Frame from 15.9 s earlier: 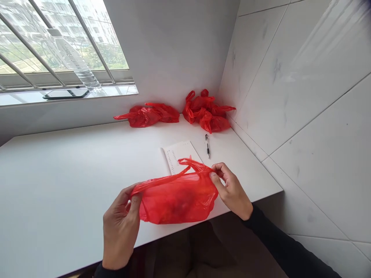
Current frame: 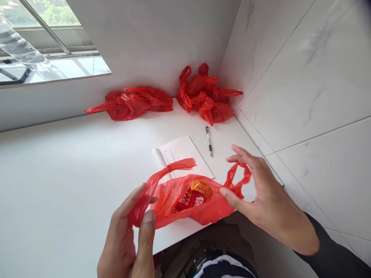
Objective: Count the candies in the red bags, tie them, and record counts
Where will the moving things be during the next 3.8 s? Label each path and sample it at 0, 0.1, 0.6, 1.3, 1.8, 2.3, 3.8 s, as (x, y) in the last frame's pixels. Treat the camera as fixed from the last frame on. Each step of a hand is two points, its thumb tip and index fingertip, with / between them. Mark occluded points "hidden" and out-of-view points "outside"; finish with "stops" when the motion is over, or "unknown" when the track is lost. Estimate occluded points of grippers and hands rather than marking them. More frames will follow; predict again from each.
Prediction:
red plastic bag of candies: (188, 201) (188, 205) (198, 214) (200, 203) (199, 204) (197, 206) (200, 210)
right hand: (231, 188)/(237, 150) (233, 207)/(233, 177) (217, 194)/(217, 199) (214, 194)/(214, 188) (209, 192)/(208, 185) (205, 193)/(206, 187) (205, 198)/(204, 206)

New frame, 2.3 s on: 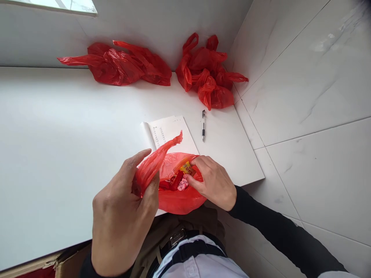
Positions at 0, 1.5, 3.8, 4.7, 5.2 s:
red plastic bag of candies: (177, 184) (180, 188) (176, 197) (148, 225) (156, 226)
right hand: (188, 174)/(190, 168) (187, 178)/(185, 186) (224, 199)/(211, 176) unknown

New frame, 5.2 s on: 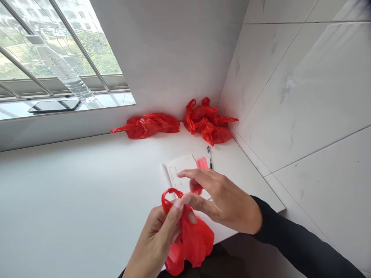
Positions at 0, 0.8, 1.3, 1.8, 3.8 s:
red plastic bag of candies: (189, 239) (188, 226) (193, 220) (192, 238) (192, 246)
right hand: (182, 203)/(177, 184) (193, 231)/(195, 224) (191, 223)/(192, 219) (189, 265)/(187, 233) (210, 202)/(212, 201)

